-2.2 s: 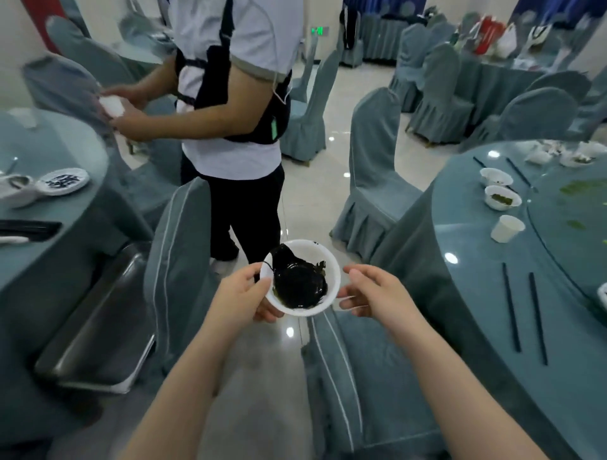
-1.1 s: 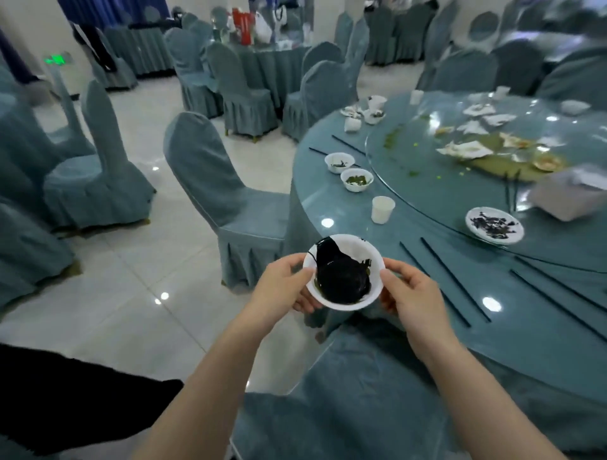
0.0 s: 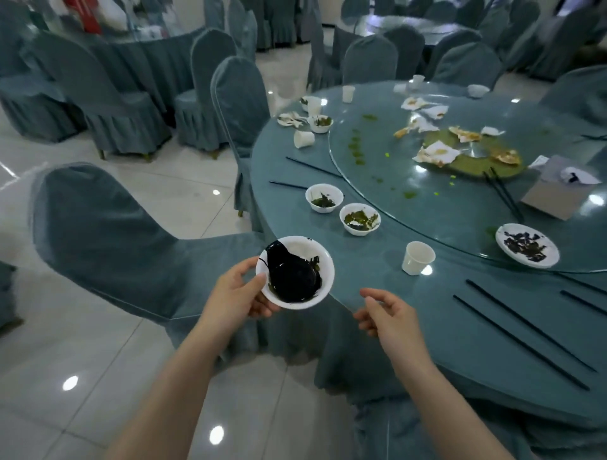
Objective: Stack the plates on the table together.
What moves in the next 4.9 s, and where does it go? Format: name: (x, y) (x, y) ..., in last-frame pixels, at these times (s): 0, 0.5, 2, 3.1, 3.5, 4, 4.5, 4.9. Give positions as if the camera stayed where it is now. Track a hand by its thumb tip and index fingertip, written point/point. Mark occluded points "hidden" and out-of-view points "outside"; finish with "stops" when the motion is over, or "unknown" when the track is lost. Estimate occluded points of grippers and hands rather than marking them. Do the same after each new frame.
white bowl with dark sauce: (295, 272) (280, 198) (142, 164) outside hidden hidden hidden hidden
white bowl with green sauce smears: (359, 219) (359, 219) (225, 150) outside outside outside (53, 72) (99, 56)
left hand: (264, 272)/(272, 259) (256, 197)/(263, 188) (118, 171)/(123, 158) outside outside outside (55, 79)/(64, 77) (110, 65)/(114, 62)
right hand: (368, 298)/(359, 291) (366, 237)/(368, 241) (243, 159)/(235, 155) outside outside outside (116, 111)/(112, 109) (154, 103)/(152, 100)

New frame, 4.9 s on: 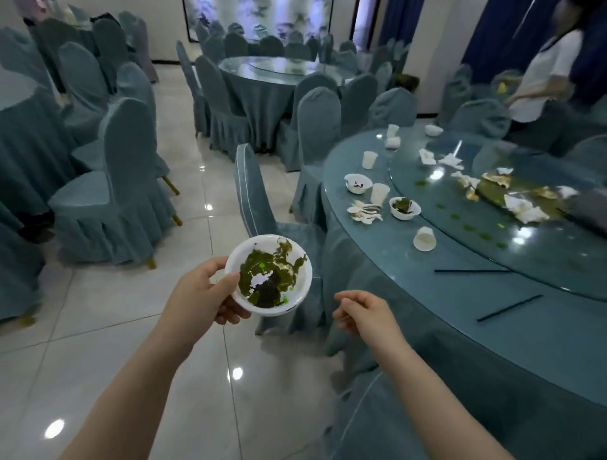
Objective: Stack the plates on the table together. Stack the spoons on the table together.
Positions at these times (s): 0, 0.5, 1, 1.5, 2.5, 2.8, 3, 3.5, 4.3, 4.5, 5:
white bowl with green sauce smears: (268, 275) (276, 195) (308, 146) (338, 139) (363, 168) (360, 168) (360, 168) hidden hidden hidden hidden
white bowl with green sauce and dark scraps: (404, 208) (404, 208) (404, 208) (404, 208) (413, 205) (395, 177) (371, 173) (361, 179) stops
left hand: (238, 270)/(242, 259) (265, 206)/(270, 200) (296, 160)/(299, 155) (328, 152)/(331, 150) (351, 178)/(350, 179) (339, 175)/(341, 178) (330, 173)/(333, 174) (318, 168)/(321, 168) (322, 174)/(327, 174) (319, 176)/(324, 175) (322, 182)/(327, 180)
right hand: (345, 301)/(335, 297) (358, 260)/(351, 254) (374, 222)/(369, 220) (391, 207)/(393, 207) (413, 209)/(412, 210) (400, 179)/(398, 178) (377, 171)/(381, 172) (374, 178)/(377, 176) (374, 222)/(369, 218) (364, 219)/(363, 218) (375, 219)/(374, 219)

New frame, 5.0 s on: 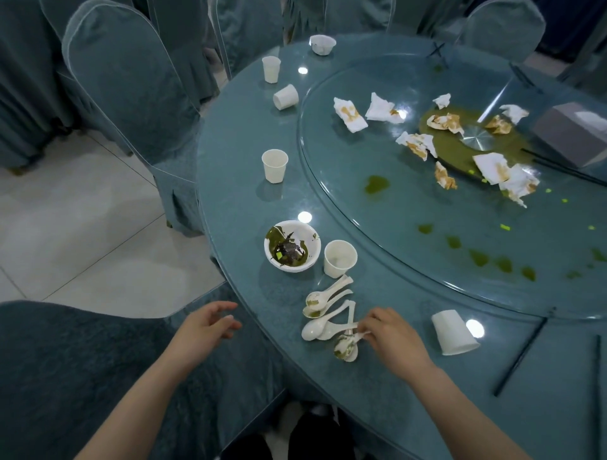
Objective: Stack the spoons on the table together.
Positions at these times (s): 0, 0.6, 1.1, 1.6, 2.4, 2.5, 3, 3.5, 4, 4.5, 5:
white spoon coated in green sauce: (349, 343) (374, 297) (380, 323) (399, 342) (461, 351) (461, 351) (461, 351) (461, 351) (461, 351) hidden hidden
clean white ceramic spoon: (335, 329) (335, 329) (335, 329) (335, 329) (349, 342) (348, 342) (367, 334) (395, 342) (348, 342) (367, 341) (361, 341)
white spoon with a green speck: (321, 324) (322, 322) (321, 322) (304, 332) (300, 333) (301, 333) (311, 329) (313, 329) (307, 337) (299, 341) (299, 339)
left hand: (231, 315)/(238, 305) (323, 328)/(305, 313) (323, 333)/(315, 330) (292, 348)/(298, 345) (288, 353)/(293, 349) (289, 351)/(295, 347) (297, 344)/(303, 342) (300, 344)/(306, 343) (294, 355)/(301, 353) (285, 359)/(290, 357) (286, 356)/(291, 354)
right hand: (361, 334)/(357, 327) (367, 305)/(364, 304) (353, 329)/(352, 323) (358, 319)/(346, 319) (364, 318)/(349, 312) (362, 323)/(342, 309) (382, 311)/(377, 314) (406, 321)/(406, 323) (374, 351)/(374, 346) (377, 319)/(372, 318) (369, 318)/(361, 319)

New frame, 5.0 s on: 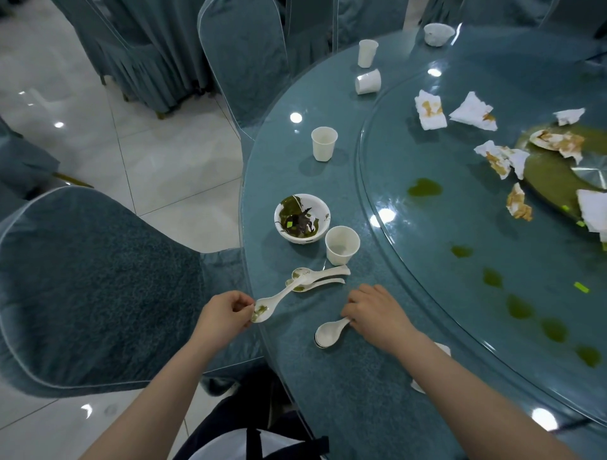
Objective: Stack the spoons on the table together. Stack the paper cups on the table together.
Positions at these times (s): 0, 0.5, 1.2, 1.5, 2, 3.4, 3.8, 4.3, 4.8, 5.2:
clean white ceramic spoon: (331, 332) (311, 305) (312, 306) (313, 297) (307, 277) (303, 289) stops
white spoon with a green speck: (272, 303) (285, 311) hidden hidden hidden hidden hidden hidden hidden hidden
white paper cup: (341, 245) (341, 245) (341, 245) (341, 245) (341, 245) (341, 245) (336, 241) (380, 280) (428, 317) (405, 306)
left hand: (250, 309)/(254, 309) (280, 304)/(282, 306) (295, 290)/(300, 294) (296, 279)/(300, 283) (296, 284)/(287, 278) (254, 287)/(260, 284) (254, 278)/(260, 271) (360, 286)/(362, 240) (428, 341)/(439, 303) (407, 326)/(415, 288)
right hand: (348, 314)/(342, 313) (334, 303)/(331, 298) (330, 305)/(325, 302) (326, 299)/(328, 301) (331, 282)/(325, 280) (327, 261)/(345, 255) (322, 249)/(345, 220) (366, 283)/(396, 253) (434, 325)/(460, 307) (410, 372)/(453, 344)

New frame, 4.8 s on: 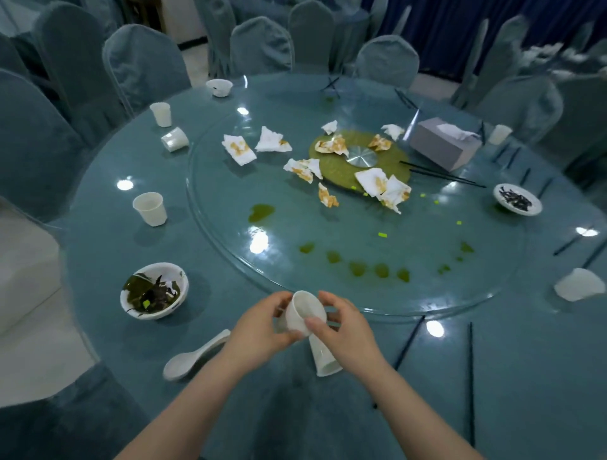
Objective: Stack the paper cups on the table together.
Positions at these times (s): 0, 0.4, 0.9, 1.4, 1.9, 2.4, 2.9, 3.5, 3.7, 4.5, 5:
white paper cup: (303, 314) (284, 315) (267, 317) (190, 290) outside hidden outside outside outside (7, 161) (126, 170)
white paper cup: (325, 357) (325, 345) (298, 314) (196, 278) outside hidden hidden outside outside outside (103, 150)
left hand: (305, 334)/(300, 300) (287, 332)/(281, 298) (274, 339)/(276, 299) (208, 311)/(199, 270) outside unknown
right hand: (303, 319)/(315, 294) (310, 366)/(331, 322) (293, 321)/(293, 290) (198, 264)/(201, 239) (22, 344)/(5, 351) outside outside outside outside (94, 288)/(100, 296) (142, 291)/(141, 296)

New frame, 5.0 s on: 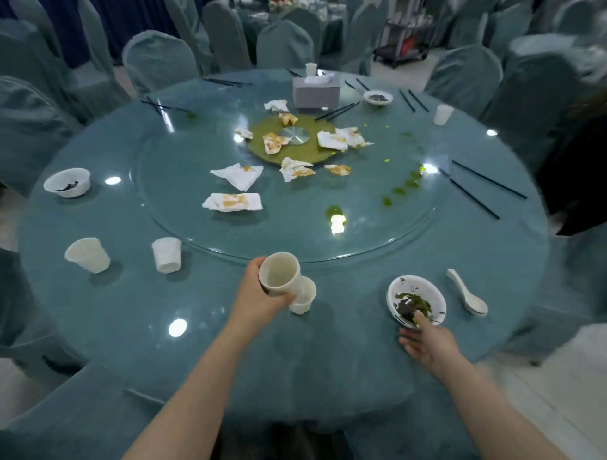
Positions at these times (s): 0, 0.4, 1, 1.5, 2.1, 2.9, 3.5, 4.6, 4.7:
white bowl with green sauce and dark scraps: (416, 302) (411, 305) (392, 278) (311, 290) (264, 271) stops
white paper cup: (282, 277) (298, 280) (296, 283) (211, 277) (85, 283) (22, 296) outside outside (3, 326)
white paper cup: (280, 271) (299, 275) (296, 277) (207, 270) (79, 277) (16, 290) outside (8, 314) (11, 316)
white paper cup: (303, 297) (303, 297) (295, 295) (219, 289) (104, 294) (43, 310) (10, 341) outside (0, 342)
white paper cup: (167, 254) (167, 254) (167, 254) (167, 254) (167, 254) (155, 251) (84, 242) (26, 268) (26, 273)
white paper cup: (88, 255) (88, 255) (88, 255) (88, 255) (88, 255) (88, 255) (99, 260) (39, 289) (39, 294)
left hand: (295, 296)/(275, 264) (307, 296)/(301, 269) (309, 299)/(294, 274) (231, 290)/(212, 272) (106, 300)/(94, 278) (46, 310)/(23, 292) (15, 338)/outside (18, 345)/outside (18, 348)/(2, 318)
right hand: (414, 313)/(408, 323) (415, 325)/(407, 324) (400, 296)/(393, 295) (321, 297)/(317, 301) (230, 303)/(232, 317) (148, 255)/(158, 251) (75, 260)/(87, 232) (19, 295)/(24, 254) (22, 300)/(23, 258)

